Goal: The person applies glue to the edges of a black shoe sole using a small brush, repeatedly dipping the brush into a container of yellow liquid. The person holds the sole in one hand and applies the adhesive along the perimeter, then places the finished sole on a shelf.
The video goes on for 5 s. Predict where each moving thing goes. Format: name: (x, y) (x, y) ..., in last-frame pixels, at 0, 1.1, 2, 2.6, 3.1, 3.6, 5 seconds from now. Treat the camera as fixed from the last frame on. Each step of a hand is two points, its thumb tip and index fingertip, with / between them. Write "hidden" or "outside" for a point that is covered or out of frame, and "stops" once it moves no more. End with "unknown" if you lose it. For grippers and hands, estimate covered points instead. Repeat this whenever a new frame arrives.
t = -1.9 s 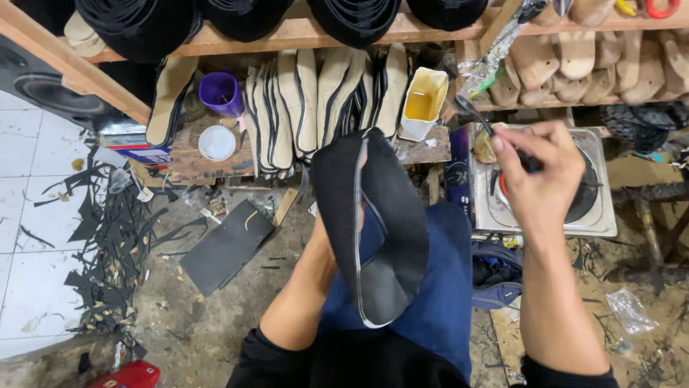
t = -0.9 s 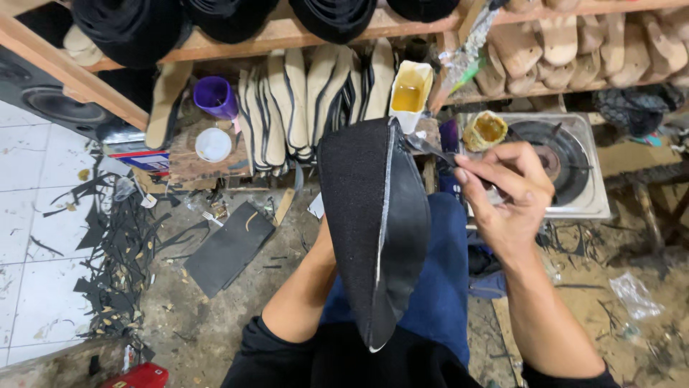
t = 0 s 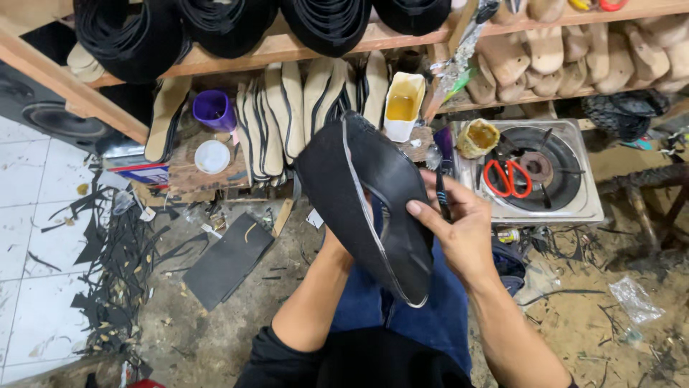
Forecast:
black shoe upper with white edge: (368, 205) (377, 220) (357, 210) (340, 195) (347, 195) (337, 192) (287, 237)
small black glue brush: (440, 189) (435, 166) (437, 182) (445, 162) (437, 170) (433, 178) (411, 100)
left hand: (377, 165)/(374, 148) (395, 192)/(393, 175) (361, 174)/(352, 163) (377, 189)/(381, 180) (385, 197)/(387, 180) (369, 191)/(371, 176) (332, 221)/(332, 208)
right hand: (412, 211)/(420, 179) (448, 177)/(450, 159) (453, 192)/(452, 173) (455, 178)/(454, 155) (452, 177)/(448, 159) (454, 189)/(451, 172) (419, 104)/(421, 103)

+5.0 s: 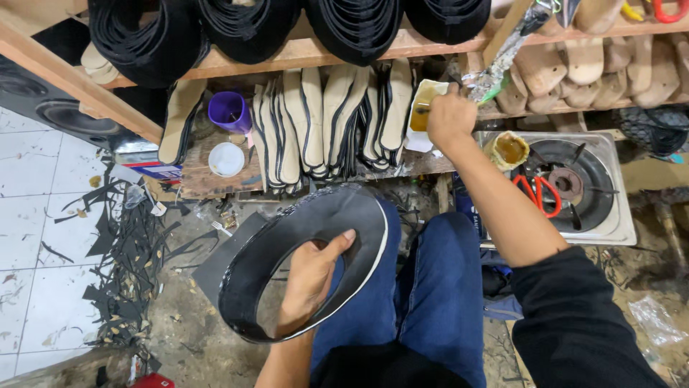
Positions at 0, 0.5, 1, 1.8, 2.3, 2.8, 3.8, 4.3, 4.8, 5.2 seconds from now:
black shoe upper with white edge: (301, 250) (320, 229) (336, 232) (341, 238) (344, 217) (367, 233) (364, 226) (365, 224) (344, 199) (350, 193)
small black glue brush: (433, 106) (480, 126) (466, 181) (461, 197) (472, 203) (451, 193) (439, 230) (477, 177) (442, 233) (442, 241)
left hand: (348, 235)/(349, 220) (357, 212)/(367, 197) (380, 217)/(398, 213) (370, 212)/(378, 193) (349, 189)/(360, 199) (396, 211)/(379, 239) (372, 194)/(374, 209) (386, 221)/(386, 204) (375, 197)/(361, 205) (371, 189)/(361, 190)
right hand: (441, 110)/(443, 109) (472, 141)/(473, 132) (479, 193)/(483, 175) (480, 213)/(482, 198) (485, 219)/(488, 203) (463, 210)/(469, 197) (463, 242)/(459, 229) (486, 194)/(493, 182) (455, 239)/(457, 228) (461, 247)/(461, 233)

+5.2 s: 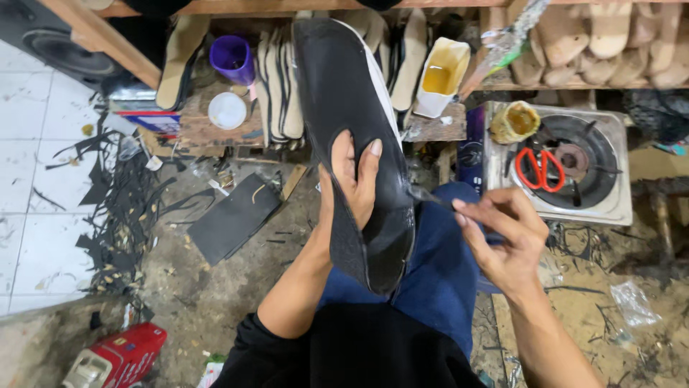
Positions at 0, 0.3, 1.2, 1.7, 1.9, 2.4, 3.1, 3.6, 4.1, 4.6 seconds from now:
black shoe upper with white edge: (355, 149) (355, 145) (347, 145) (349, 165) (365, 171) (379, 129) outside outside stops
small black glue brush: (444, 203) (447, 211) (449, 226) (469, 145) (480, 99) (466, 227) outside (618, 91) (511, 181) (528, 197)
left hand: (377, 144)/(367, 145) (378, 137)/(369, 140) (373, 138)/(363, 145) (410, 197)/(413, 151) (414, 205)/(424, 169) (412, 110)/(404, 106) (373, 191)/(374, 170) (355, 196)/(359, 178) (328, 191)/(333, 178) (380, 192)/(385, 181)
right hand: (462, 210)/(464, 195) (468, 220)/(465, 207) (461, 231)/(463, 218) (482, 160)/(487, 147) (488, 123)/(497, 104) (414, 216)/(451, 176) outside (592, 81)/(619, 69) (494, 186)/(508, 175) (512, 206)/(530, 194)

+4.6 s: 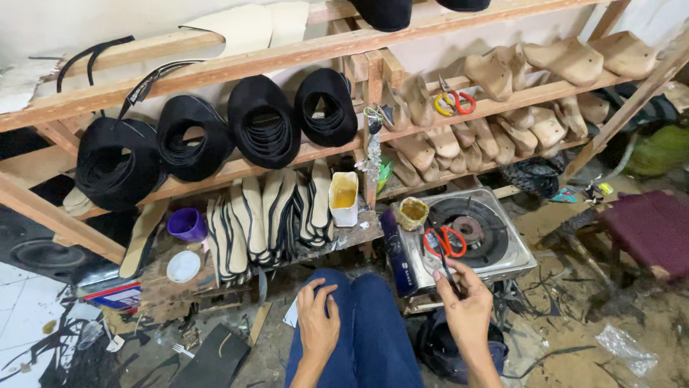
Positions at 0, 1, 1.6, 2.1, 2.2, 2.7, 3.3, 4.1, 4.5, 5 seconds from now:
small black glue brush: (445, 264) (485, 269) (450, 251) (428, 257) (430, 258) (443, 259) (413, 249) (405, 254) (374, 262) (387, 246)
black shoe upper with white edge: (325, 107) (325, 107) (325, 107) (325, 107) (325, 107) (341, 107) (330, 360) (320, 352) (319, 330) (318, 314)
left hand: (330, 299)/(331, 288) (305, 230)/(309, 218) (279, 230)/(274, 217) (341, 168)/(338, 150) (351, 146)/(344, 127) (339, 120)/(329, 119) (339, 276)/(331, 260) (345, 289)/(344, 265) (371, 279)/(352, 265) (351, 284)/(340, 258)
right hand: (437, 275)/(446, 261) (476, 282)/(484, 269) (446, 268)/(452, 257) (426, 271)/(431, 261) (426, 271)/(431, 261) (439, 274)/(445, 263) (390, 265)/(389, 253) (375, 276)/(379, 251) (362, 277)/(381, 233) (380, 269)/(390, 241)

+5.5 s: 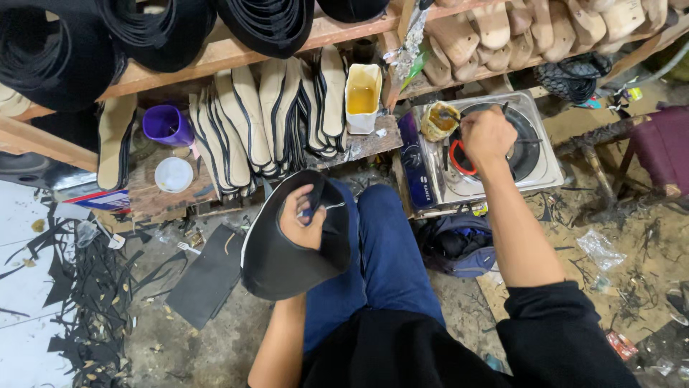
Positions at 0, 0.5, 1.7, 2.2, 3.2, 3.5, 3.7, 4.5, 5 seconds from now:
small black glue brush: (460, 120) (481, 106) (350, 198) (346, 195) (351, 191) (350, 200) (347, 211) (361, 205) (352, 215)
black shoe upper with white edge: (296, 239) (291, 237) (306, 203) (311, 204) (318, 202) (314, 213) (315, 212) (319, 220) (315, 221)
left hand: (323, 210)/(309, 188) (313, 212)/(297, 187) (324, 200)/(323, 173) (323, 200)/(319, 171) (323, 199)/(320, 174) (321, 205)/(317, 177) (318, 205)/(318, 172) (329, 209)/(324, 179) (322, 211)/(318, 179)
right hand: (465, 118)/(465, 115) (479, 109)/(482, 112) (359, 200)/(357, 196) (363, 197)/(359, 194) (369, 195)/(365, 188) (362, 204)/(362, 204) (362, 210)/(360, 211) (389, 215)/(383, 211) (366, 215)/(363, 213)

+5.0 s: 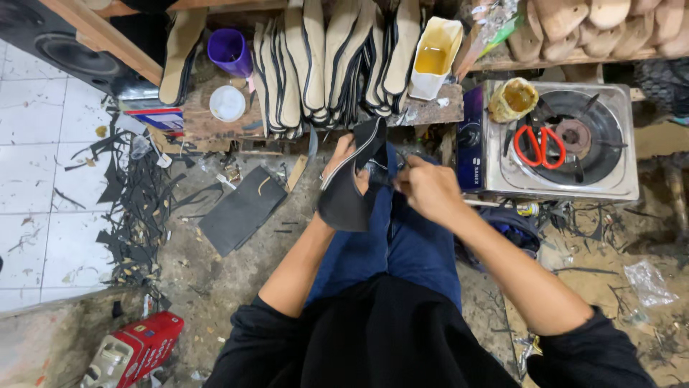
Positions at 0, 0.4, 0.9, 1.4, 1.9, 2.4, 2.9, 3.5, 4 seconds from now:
small black glue brush: (390, 181) (394, 170) (398, 164) (394, 170) (395, 177) (461, 133) (414, 159) (397, 169) (396, 186)
black shoe upper with white edge: (353, 178) (356, 177) (358, 177) (356, 175) (356, 174) (339, 186) (354, 225) (388, 262) (384, 236)
left hand: (362, 170)/(366, 135) (370, 167)/(374, 136) (366, 168)/(373, 138) (363, 166)/(367, 137) (373, 161)/(368, 136) (366, 166)/(356, 129) (383, 171)/(355, 156) (391, 196)/(389, 198) (384, 194)/(384, 195)
right hand: (404, 184)/(402, 183) (406, 179)/(401, 176) (417, 185)/(412, 178) (416, 178)/(411, 176) (419, 181)/(413, 182) (441, 167)/(461, 136) (394, 187)/(444, 134) (397, 194)/(441, 141) (402, 209)/(434, 166)

